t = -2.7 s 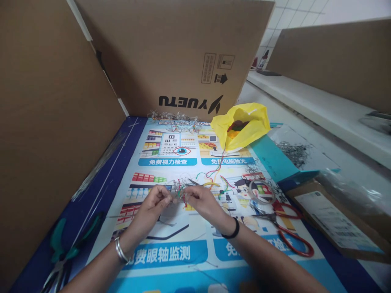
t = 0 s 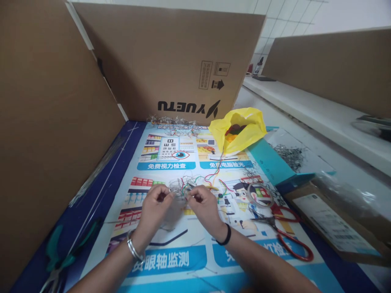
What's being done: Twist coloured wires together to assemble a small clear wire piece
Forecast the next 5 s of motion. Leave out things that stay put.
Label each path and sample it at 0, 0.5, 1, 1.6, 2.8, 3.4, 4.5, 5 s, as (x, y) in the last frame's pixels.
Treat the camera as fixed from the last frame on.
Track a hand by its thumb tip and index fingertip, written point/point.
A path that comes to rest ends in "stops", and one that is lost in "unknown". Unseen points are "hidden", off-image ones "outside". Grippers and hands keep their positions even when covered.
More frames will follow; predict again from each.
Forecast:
left hand: (172, 193)/(170, 196) (178, 201)/(185, 198) (183, 199)/(186, 200) (174, 195)/(178, 195) (172, 198)/(176, 195) (172, 196)/(173, 191) (171, 202)/(174, 199) (173, 203)/(175, 200)
right hand: (191, 197)/(190, 198) (191, 197)/(189, 199) (189, 197)/(188, 199) (194, 191)/(190, 191) (200, 192)/(196, 197) (198, 194)/(194, 199) (195, 195)/(196, 189) (194, 196)/(193, 192)

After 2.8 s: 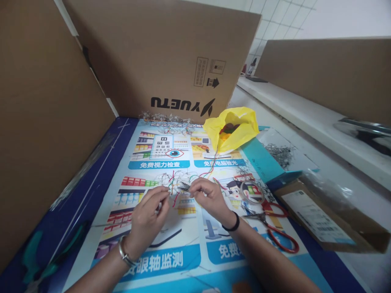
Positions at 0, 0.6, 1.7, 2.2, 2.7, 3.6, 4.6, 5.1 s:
left hand: (166, 198)/(170, 195) (165, 196)/(166, 191) (165, 202)/(167, 199) (166, 203)/(169, 200) (166, 205)/(171, 204) (168, 207)/(173, 207) (168, 205)/(174, 204) (175, 201)/(176, 199)
right hand: (195, 191)/(190, 197) (193, 194)/(189, 199) (189, 194)/(191, 188) (188, 195)/(188, 192) (190, 195)/(189, 189) (189, 195)/(190, 187) (183, 196)/(179, 198) (182, 200)/(177, 201)

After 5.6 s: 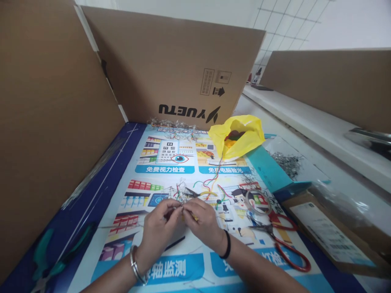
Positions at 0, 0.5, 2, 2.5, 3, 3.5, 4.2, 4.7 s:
small silvery wire piece with coloured strands: (180, 197) (179, 196) (178, 195) (175, 195) (175, 195) (173, 196) (175, 197) (175, 191)
left hand: (180, 207)/(180, 206) (178, 211)/(181, 209) (171, 209)/(175, 203) (164, 204)/(166, 201) (163, 202)/(164, 199) (171, 204)/(167, 200) (171, 203)/(167, 203) (165, 194)/(162, 195)
right hand: (187, 210)/(179, 211) (185, 212)/(183, 216) (179, 213)/(177, 210) (204, 193)/(199, 196) (185, 200)/(187, 205) (177, 196)/(177, 201) (177, 198)/(179, 202) (205, 190)/(205, 196)

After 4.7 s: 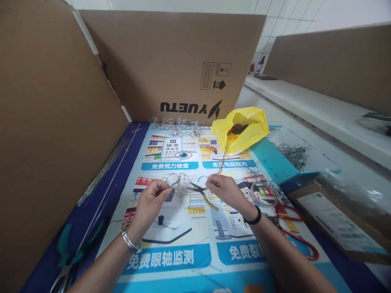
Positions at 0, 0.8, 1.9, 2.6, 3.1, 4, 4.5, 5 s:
small silvery wire piece with coloured strands: (180, 186) (178, 183) (179, 182) (178, 184) (177, 182) (176, 184) (181, 196) (177, 191)
left hand: (171, 189)/(168, 190) (168, 188)/(167, 189) (170, 196)/(175, 196) (171, 193)/(172, 193) (171, 194)/(171, 192) (170, 193)/(170, 193) (171, 209)/(175, 207) (166, 201)/(165, 201)
right hand: (209, 184)/(210, 190) (211, 179)/(211, 182) (209, 179)/(207, 181) (199, 182)/(199, 185) (228, 173)/(227, 175) (220, 183)/(219, 186) (215, 186)/(215, 189) (193, 207)/(193, 208)

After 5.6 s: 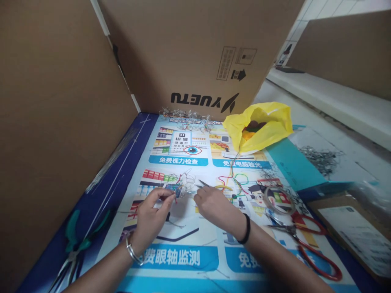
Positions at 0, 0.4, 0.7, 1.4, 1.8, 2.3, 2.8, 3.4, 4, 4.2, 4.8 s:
small silvery wire piece with coloured strands: (186, 187) (186, 186) (186, 188) (188, 193) (186, 196) (189, 200) (190, 196) (192, 197) (194, 197) (194, 195) (195, 193)
left hand: (172, 195)/(172, 195) (174, 198)/(175, 199) (176, 201)/(177, 201) (178, 205)/(184, 204) (179, 207)/(184, 208) (178, 208)/(186, 209) (175, 206)/(184, 205) (174, 209)/(182, 209) (174, 210)/(182, 211) stops
right hand: (200, 203)/(200, 204) (203, 206)/(202, 206) (199, 209)/(197, 209) (216, 192)/(205, 195) (193, 190)/(189, 198) (198, 189)/(191, 195) (195, 183)/(186, 186) (200, 193)/(197, 196) (196, 195)/(193, 193) (199, 190)/(197, 190) (199, 191)/(196, 188)

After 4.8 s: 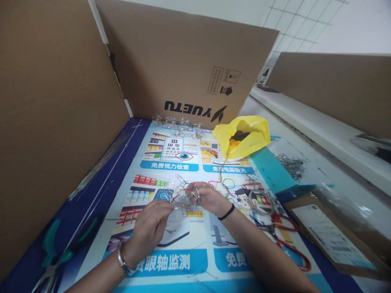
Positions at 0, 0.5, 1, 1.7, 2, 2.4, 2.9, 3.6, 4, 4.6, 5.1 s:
small silvery wire piece with coloured strands: (186, 196) (186, 197) (187, 198) (184, 193) (183, 194) (182, 195) (184, 194) (183, 195) (181, 193) (180, 189) (178, 188)
left hand: (167, 213)/(174, 214) (167, 213)/(173, 213) (166, 204)/(165, 200) (169, 206)/(169, 205) (170, 207)/(170, 205) (171, 204)/(169, 203) (176, 205)/(177, 204) (171, 201)/(169, 199) (167, 200)/(163, 196) (162, 193)/(157, 190) (162, 194)/(158, 190)
right hand: (190, 194)/(188, 192) (190, 194)/(188, 193) (189, 191)/(193, 194) (192, 182)/(188, 182) (203, 183)/(198, 177) (199, 203)/(193, 205) (191, 207)/(187, 208) (207, 195)/(204, 200) (212, 193)/(210, 197) (216, 191)/(214, 194) (215, 193)/(214, 197)

